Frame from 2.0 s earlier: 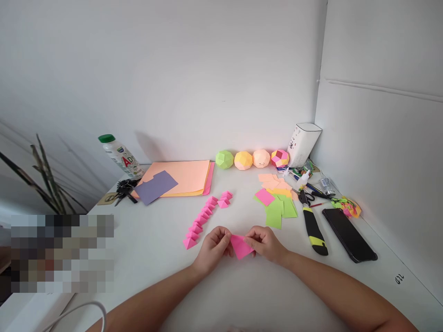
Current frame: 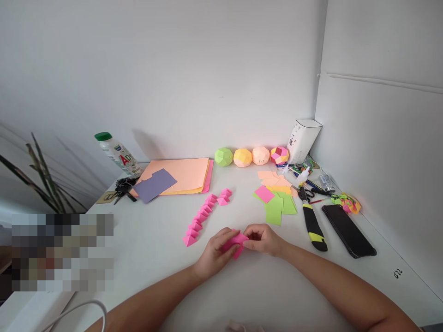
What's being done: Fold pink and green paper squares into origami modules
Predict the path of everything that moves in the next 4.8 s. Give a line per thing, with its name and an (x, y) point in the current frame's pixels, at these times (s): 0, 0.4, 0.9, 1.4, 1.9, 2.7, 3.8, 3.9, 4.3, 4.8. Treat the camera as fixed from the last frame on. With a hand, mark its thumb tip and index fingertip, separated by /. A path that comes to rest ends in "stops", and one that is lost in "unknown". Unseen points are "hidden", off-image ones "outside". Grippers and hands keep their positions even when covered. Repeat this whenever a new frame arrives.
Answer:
left hand: (236, 244)/(243, 232) (237, 243)/(243, 232) (237, 242)/(242, 241) (238, 243)/(242, 246) (238, 242)/(241, 247) (238, 241)/(239, 249) (238, 238)/(239, 244) (239, 238)/(240, 244) (240, 239)/(240, 239) (240, 238)/(238, 243)
right hand: (244, 245)/(244, 244) (243, 244)/(247, 244) (244, 241)/(249, 240) (244, 242)/(245, 240) (244, 244)/(246, 242) (244, 240)/(248, 240) (246, 235)/(249, 238) (245, 236)/(248, 236) (243, 240)/(240, 240) (242, 239)/(240, 241)

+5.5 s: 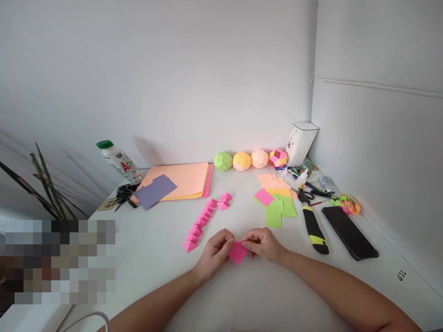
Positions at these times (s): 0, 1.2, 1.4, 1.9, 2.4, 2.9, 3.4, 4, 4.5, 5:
pink paper square: (237, 252) (240, 257) (238, 253) (237, 251) (238, 248) (238, 249) (241, 242) (239, 247) stops
left hand: (234, 238)/(233, 249) (238, 248)/(236, 253) (236, 244)/(232, 251) (234, 239)/(232, 248) (232, 235)/(232, 241) (236, 237)/(235, 245) (236, 237)/(239, 235) (236, 239)/(240, 234) (239, 242)/(245, 233) (239, 243)/(242, 235)
right hand: (242, 243)/(242, 247) (243, 248)/(243, 249) (248, 246)/(248, 247) (243, 242)/(245, 246) (246, 238)/(249, 243) (245, 238)/(246, 243) (245, 236)/(243, 230) (244, 239)/(240, 231) (245, 238)/(242, 233) (244, 240)/(241, 236)

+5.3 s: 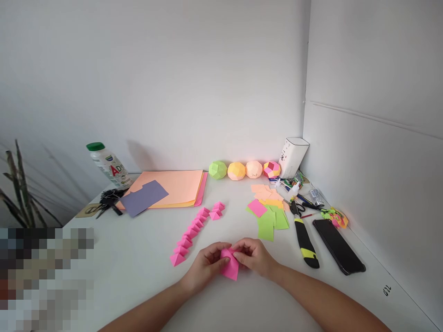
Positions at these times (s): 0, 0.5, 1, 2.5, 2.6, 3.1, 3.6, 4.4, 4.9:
left hand: (230, 257)/(233, 249) (230, 257)/(232, 250) (228, 257)/(229, 250) (230, 256)/(230, 262) (230, 257)/(230, 262) (230, 259)/(230, 265) (229, 256)/(212, 270) (231, 263)/(226, 268) (229, 255)/(226, 263)
right hand: (234, 254)/(231, 253) (233, 257)/(229, 255) (233, 263)/(227, 257) (231, 259)/(232, 266) (232, 259)/(232, 266) (233, 261)/(235, 268) (234, 264)/(238, 268) (233, 259)/(235, 264) (234, 257)/(239, 262)

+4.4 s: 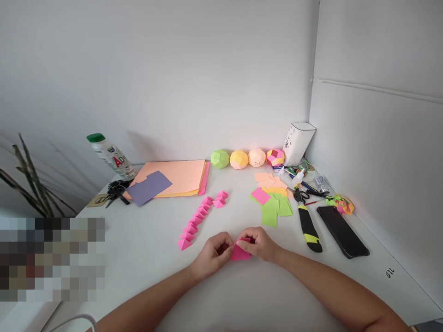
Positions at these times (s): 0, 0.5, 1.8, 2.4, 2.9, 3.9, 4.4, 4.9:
pink paper square: (239, 252) (237, 245) (235, 239) (235, 243) (238, 228) (233, 240) (232, 238) (234, 235)
left hand: (236, 248)/(231, 252) (234, 240)/(231, 247) (232, 241)/(231, 234) (236, 246)/(240, 236) (226, 234)/(221, 236) (230, 234)/(230, 247) (231, 234)/(233, 247) (232, 236)/(238, 239)
right hand: (238, 243)/(239, 248) (238, 242)/(243, 246) (239, 238)/(242, 243) (238, 238)/(243, 243) (243, 231)/(242, 230) (236, 254)/(233, 242) (237, 244)/(236, 245) (237, 241)/(235, 243)

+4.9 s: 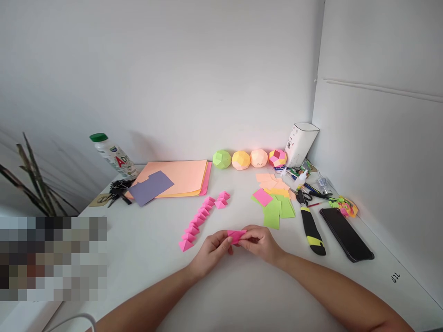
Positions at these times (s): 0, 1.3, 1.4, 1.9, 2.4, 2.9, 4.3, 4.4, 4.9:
left hand: (234, 237)/(240, 241) (237, 241)/(237, 249) (236, 242)/(237, 249) (236, 238)/(237, 248) (237, 239)/(238, 249) (238, 239)/(235, 249) (237, 246)/(235, 252) (236, 244)/(231, 250) (233, 235)/(221, 239)
right hand: (239, 242)/(237, 244) (240, 240)/(241, 246) (240, 240)/(242, 246) (240, 238)/(242, 227) (239, 236)/(244, 243) (239, 238)/(242, 244) (244, 247)/(239, 245) (245, 244)/(240, 242) (246, 241)/(247, 243)

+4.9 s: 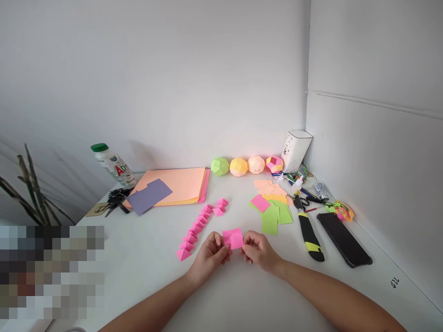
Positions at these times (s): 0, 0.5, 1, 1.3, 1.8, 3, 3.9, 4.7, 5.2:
pink paper square: (233, 239) (237, 246) (236, 250) (234, 251) (234, 252) (236, 253) (235, 256) stops
left hand: (231, 242)/(219, 247) (233, 247)/(238, 252) (234, 249)/(239, 245) (233, 250)/(231, 244) (232, 255)/(239, 241) (235, 252)/(240, 253) (235, 253)/(238, 261) (237, 252)/(236, 257) (235, 250)/(233, 253)
right hand: (244, 249)/(246, 250) (240, 246)/(240, 251) (237, 249)/(245, 256) (238, 253)/(247, 258) (239, 254)/(248, 258) (238, 249)/(237, 250) (237, 250)/(236, 252) (237, 251)/(230, 250) (238, 249)/(232, 253)

